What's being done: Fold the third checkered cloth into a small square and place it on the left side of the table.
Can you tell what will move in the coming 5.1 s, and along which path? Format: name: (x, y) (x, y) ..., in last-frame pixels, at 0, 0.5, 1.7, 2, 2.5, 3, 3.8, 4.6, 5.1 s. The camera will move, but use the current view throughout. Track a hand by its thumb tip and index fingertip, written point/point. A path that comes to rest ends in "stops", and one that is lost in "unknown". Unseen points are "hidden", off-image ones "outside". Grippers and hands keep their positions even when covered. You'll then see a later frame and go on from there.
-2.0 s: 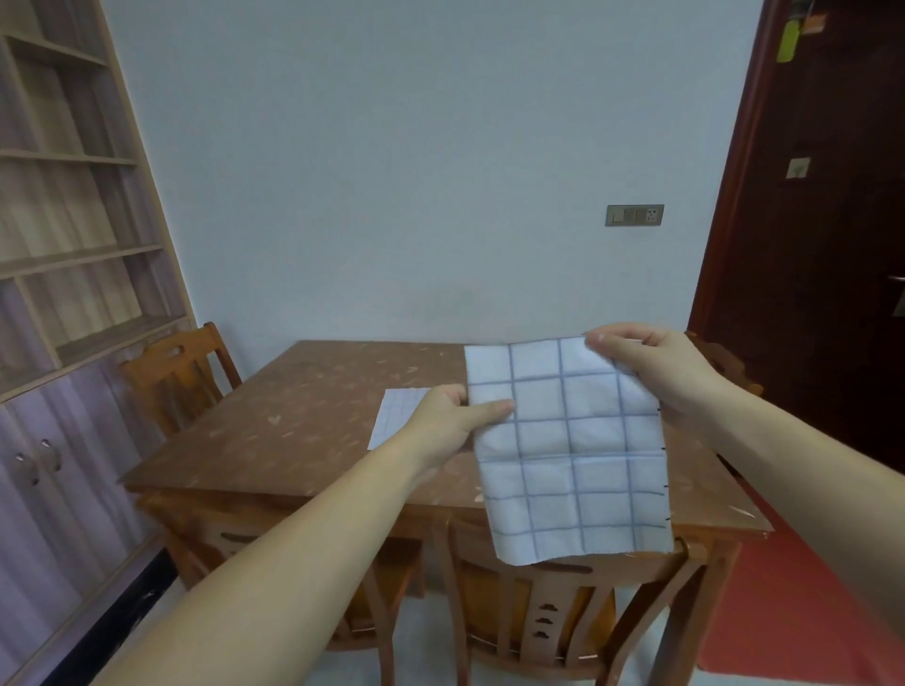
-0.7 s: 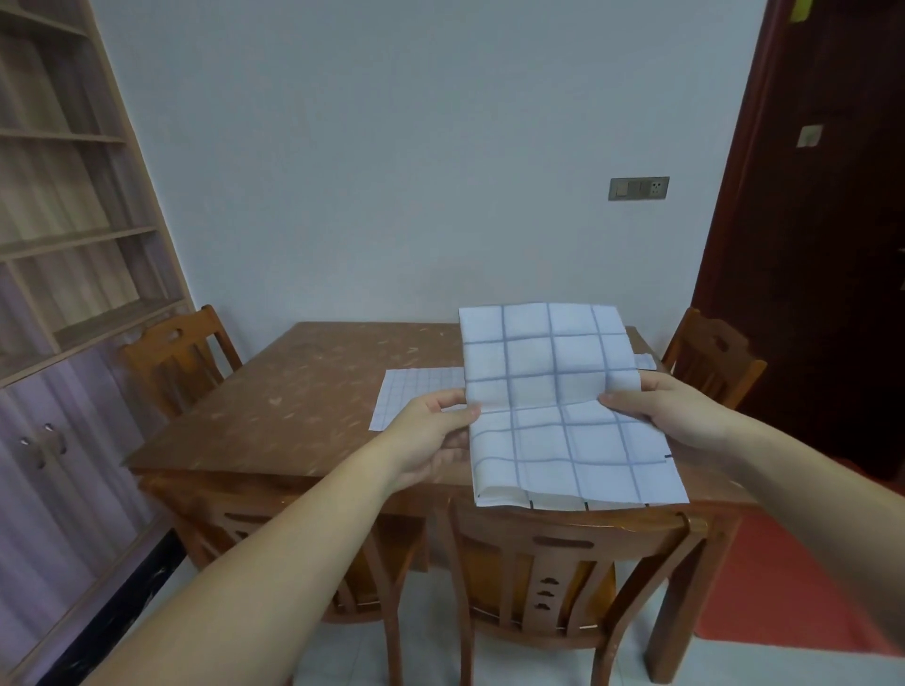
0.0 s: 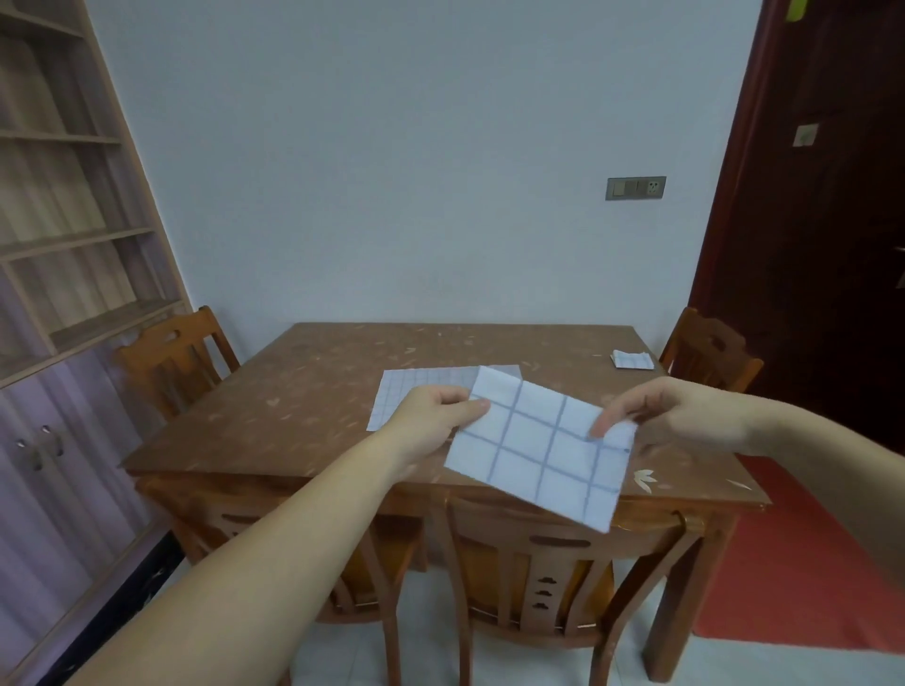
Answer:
white checkered cloth: (542, 447) (537, 494) (519, 460) (542, 499) (518, 470) (541, 388) (538, 416) (540, 465) (530, 439)
left hand: (486, 402)/(493, 408) (537, 425)/(528, 436) (466, 357)/(468, 379) (506, 371)/(503, 395) (475, 359)/(470, 384) (511, 395)/(522, 400) (478, 358)/(515, 385) (523, 380)/(513, 434) (494, 361)/(475, 413)
right hand: (636, 435)/(595, 444) (544, 423)/(577, 451) (516, 405)/(541, 446) (513, 354)/(528, 398) (528, 432)/(533, 460) (563, 369)/(546, 397) (599, 390)/(574, 412) (534, 393)/(562, 427) (546, 369)/(565, 416)

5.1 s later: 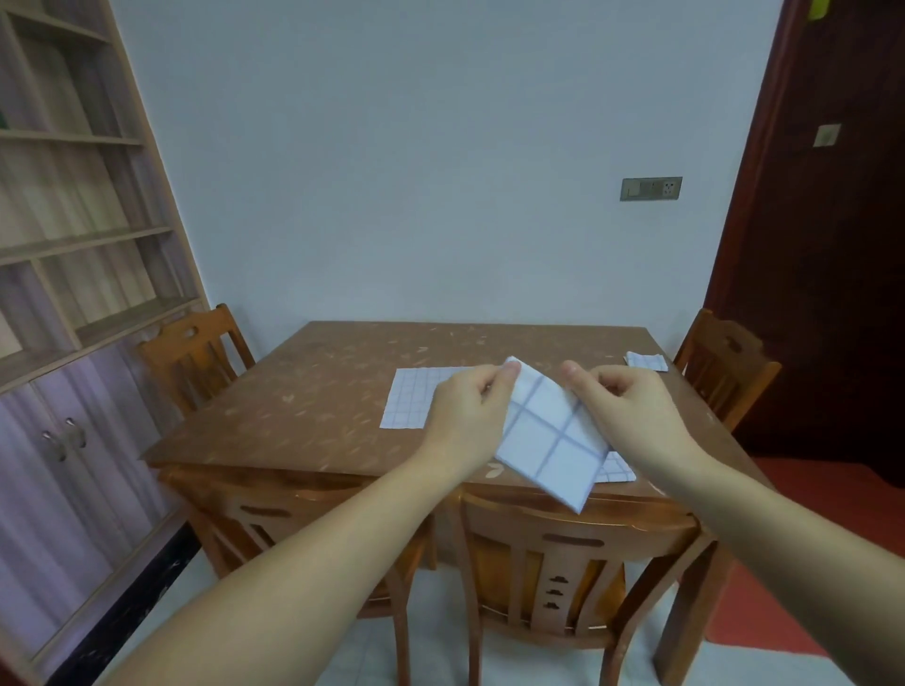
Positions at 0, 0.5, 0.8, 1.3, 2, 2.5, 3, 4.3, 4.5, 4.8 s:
white checkered cloth: (549, 434) (513, 412) (494, 456) (434, 448) (320, 383) (318, 382) (325, 418) (328, 442) stops
left hand: (513, 357)/(494, 408) (463, 352)/(460, 378) (502, 381)/(459, 418) (438, 391)/(406, 429) (294, 351)/(307, 370) (292, 379)/(296, 388) (297, 422)/(301, 424) (324, 421)/(330, 416) (362, 423)/(365, 415) (411, 398)/(416, 389)
right hand: (565, 366)/(584, 412) (529, 416)/(519, 420) (509, 443)/(516, 458) (457, 418)/(467, 433) (313, 373)/(311, 383) (318, 371)/(319, 384) (320, 416)/(322, 424) (366, 420)/(369, 425) (404, 417)/(409, 424) (462, 391)/(463, 395)

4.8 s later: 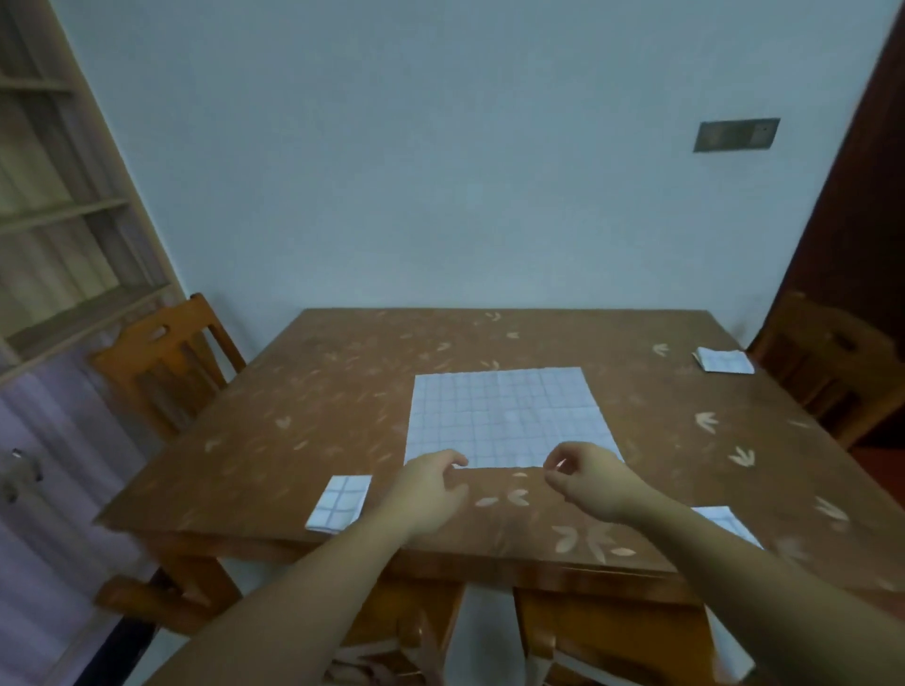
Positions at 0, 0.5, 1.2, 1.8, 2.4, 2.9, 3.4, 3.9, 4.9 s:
white checkered cloth: (506, 417) (506, 417) (511, 417) (513, 426) (504, 396) (496, 371) (574, 415) (688, 596) (584, 601)
left hand: (466, 478)/(468, 456) (480, 430)/(478, 416) (507, 429)/(488, 399) (509, 420)/(510, 423) (503, 363)/(508, 371) (491, 350)/(455, 360) (555, 361)/(542, 373) (650, 403)/(607, 393) (440, 458)/(447, 439)
right hand: (544, 469)/(544, 471) (586, 440)/(588, 437) (530, 417)/(545, 395) (522, 431)/(526, 413) (521, 360)/(509, 351) (543, 325)/(541, 332) (677, 363)/(688, 376) (705, 469)/(763, 487) (644, 377)/(634, 399)

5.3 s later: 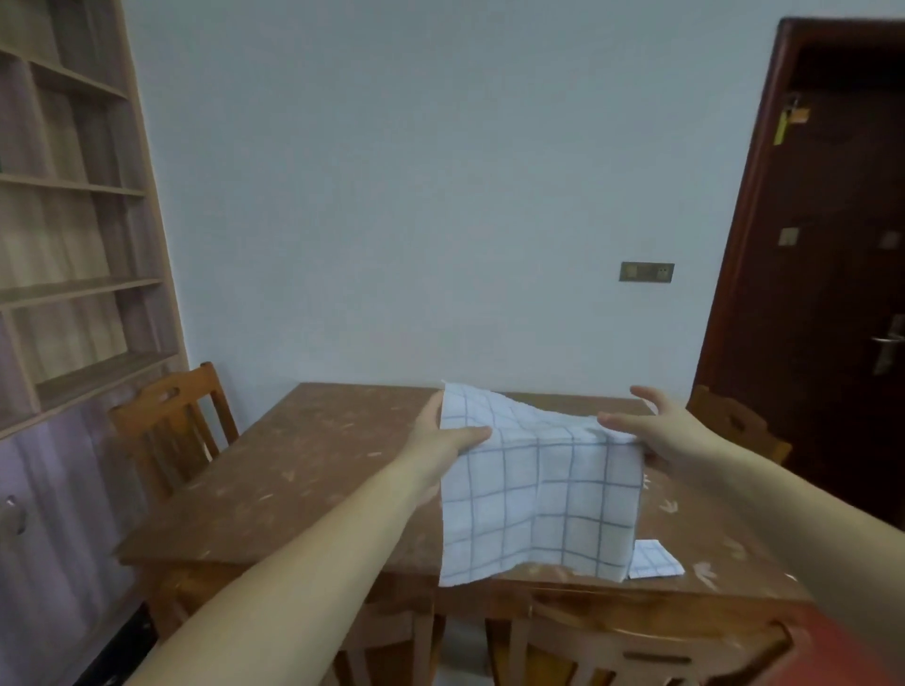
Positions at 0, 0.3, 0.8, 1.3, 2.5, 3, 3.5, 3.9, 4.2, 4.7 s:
white checkered cloth: (539, 491) (551, 492) (525, 476) (517, 470) (508, 487) (517, 458) (507, 454) (516, 452) (531, 449) (536, 478)
left hand: (493, 435)/(473, 400) (474, 426)/(434, 380) (437, 422)/(445, 403) (423, 451)/(423, 456) (483, 336)/(486, 368) (459, 363)/(464, 368) (450, 360)/(464, 363) (454, 360)/(468, 363) (459, 356)/(470, 358) (501, 354)/(508, 361)
right hand: (593, 419)/(620, 392) (617, 417)/(632, 388) (581, 426)/(580, 404) (568, 401)/(570, 411) (522, 371)/(551, 400) (548, 358)/(548, 356) (556, 365)/(559, 357) (568, 355)/(560, 363) (574, 347)/(564, 355) (503, 366)/(553, 387)

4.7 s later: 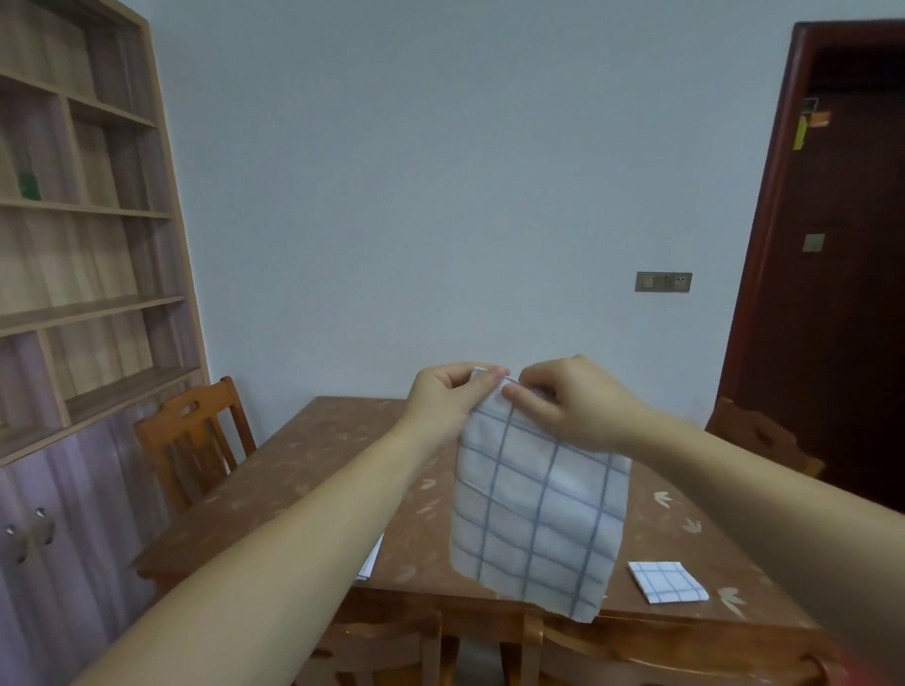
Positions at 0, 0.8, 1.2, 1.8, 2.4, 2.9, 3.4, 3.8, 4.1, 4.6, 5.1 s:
white checkered cloth: (537, 499) (540, 436) (524, 410) (533, 406) (530, 438) (515, 469) (544, 481) (533, 458) (529, 455) (557, 493) (546, 486)
left hand: (502, 371)/(509, 378) (501, 403)/(480, 437) (475, 375)/(438, 410) (466, 389)/(472, 394) (470, 391)/(473, 401) (476, 389)/(481, 401) (509, 397)/(510, 403) (487, 387)/(487, 385) (486, 377)/(489, 382) (530, 395)/(531, 405) (537, 378)/(531, 393)
right hand: (504, 383)/(554, 405) (553, 323)/(564, 344) (595, 361)/(557, 375) (570, 403)/(554, 404) (597, 414)/(562, 420) (583, 454)/(547, 451) (542, 384)/(538, 395) (568, 377)/(557, 377) (573, 377)/(563, 379) (558, 384)/(550, 391) (551, 405)/(555, 422)

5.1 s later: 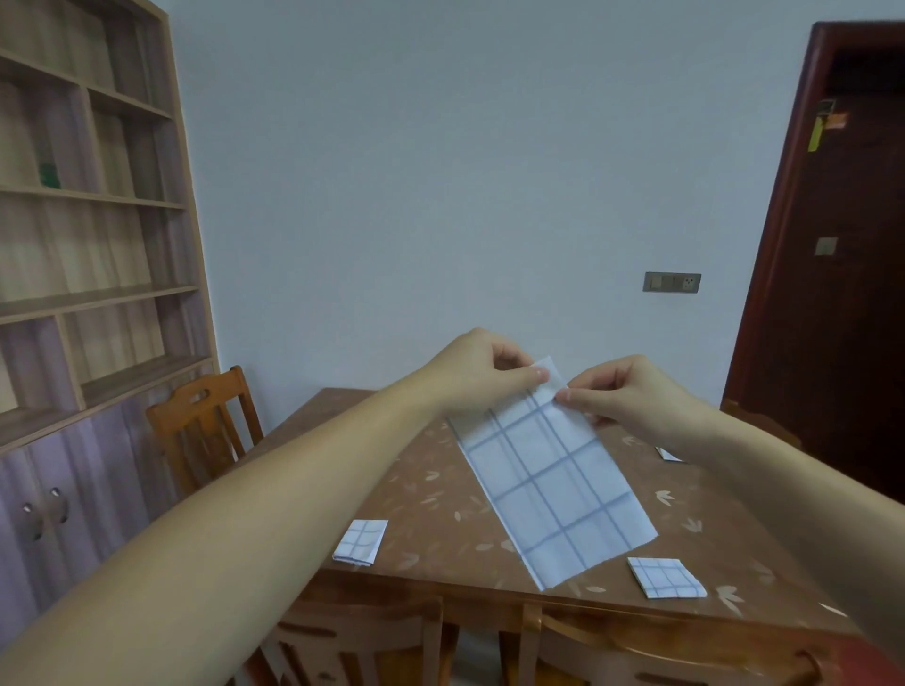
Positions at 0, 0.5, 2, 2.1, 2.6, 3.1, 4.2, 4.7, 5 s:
white checkered cloth: (549, 474) (518, 432) (577, 392) (577, 390) (577, 414) (572, 408) (571, 445) (541, 431) (522, 423)
left hand: (543, 369)/(536, 384) (518, 323)/(514, 345) (545, 401)/(553, 403) (537, 401)/(548, 399) (520, 398)/(545, 389) (506, 388)/(526, 383) (556, 372)/(536, 398) (528, 370)/(522, 392) (496, 367)/(496, 391)
right hand: (556, 395)/(559, 412) (568, 452)/(575, 460) (611, 398)/(595, 410) (617, 399)/(595, 402) (620, 395)/(626, 403) (624, 386)/(621, 392) (569, 379)/(584, 415) (548, 391)/(562, 431) (534, 410)/(528, 428)

